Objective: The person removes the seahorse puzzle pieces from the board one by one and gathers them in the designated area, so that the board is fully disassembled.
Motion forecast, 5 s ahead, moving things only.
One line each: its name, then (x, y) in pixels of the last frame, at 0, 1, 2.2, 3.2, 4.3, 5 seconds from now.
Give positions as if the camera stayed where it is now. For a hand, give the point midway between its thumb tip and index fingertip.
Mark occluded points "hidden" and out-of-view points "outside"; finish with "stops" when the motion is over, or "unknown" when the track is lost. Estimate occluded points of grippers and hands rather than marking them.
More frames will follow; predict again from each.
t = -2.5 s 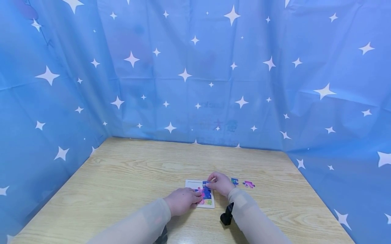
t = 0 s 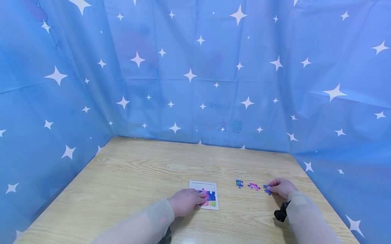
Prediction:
left hand: (209, 204) (209, 204) (208, 205) (199, 210) stops
right hand: (274, 188) (270, 183) (211, 187) (211, 190) (198, 192) (198, 193)

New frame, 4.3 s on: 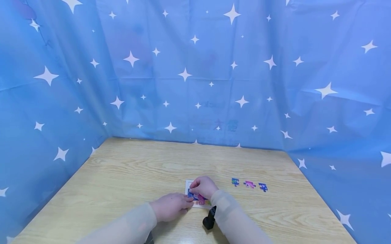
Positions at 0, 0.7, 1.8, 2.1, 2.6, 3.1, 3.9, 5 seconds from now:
blue and white puzzle piece: (191, 194) (191, 194) (191, 193) (191, 193) (192, 193) (191, 192) (192, 190) (219, 186)
right hand: (195, 191) (195, 192) (195, 190) (195, 190) (195, 190) (196, 189) (197, 187) (226, 184)

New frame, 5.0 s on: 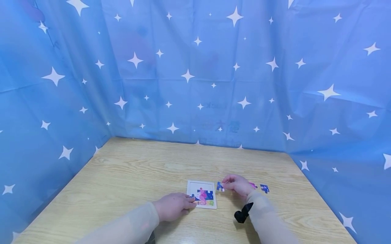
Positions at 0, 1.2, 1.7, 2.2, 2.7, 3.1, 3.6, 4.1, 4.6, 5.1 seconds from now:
blue and white puzzle piece: (221, 186) (240, 195) stops
right hand: (227, 185) (246, 194) (245, 193) (228, 186) (208, 187) (203, 190) stops

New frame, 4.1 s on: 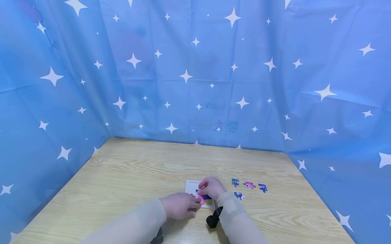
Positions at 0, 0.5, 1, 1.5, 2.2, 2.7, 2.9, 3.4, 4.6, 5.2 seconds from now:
pink seahorse body puzzle piece: (200, 193) (200, 192) (200, 192) (200, 192) (200, 191) (201, 189) (204, 187) (225, 189) (254, 199) (254, 200)
right hand: (203, 191) (204, 191) (204, 191) (203, 190) (203, 187) (204, 184) (208, 183) (229, 184) (258, 195) (258, 195)

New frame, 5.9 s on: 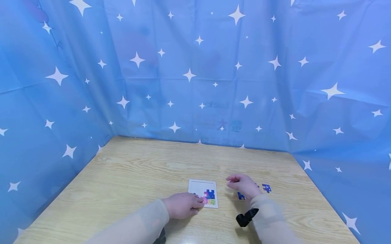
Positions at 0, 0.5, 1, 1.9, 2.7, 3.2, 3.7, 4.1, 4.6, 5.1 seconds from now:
left hand: (206, 210) (205, 211) (206, 212) (215, 212) stops
right hand: (232, 183) (216, 190) stops

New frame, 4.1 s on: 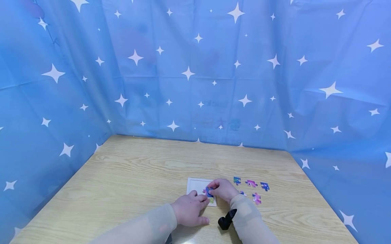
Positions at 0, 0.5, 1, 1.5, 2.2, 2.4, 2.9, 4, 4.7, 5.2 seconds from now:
blue puzzle piece with pink tab: (209, 192) (209, 192) (209, 192) (208, 191) (209, 190) (213, 188) (228, 189) (266, 195) (269, 198) (269, 199)
right hand: (213, 191) (214, 191) (213, 190) (214, 189) (216, 187) (219, 186) (233, 186) (271, 193) (274, 197) (273, 197)

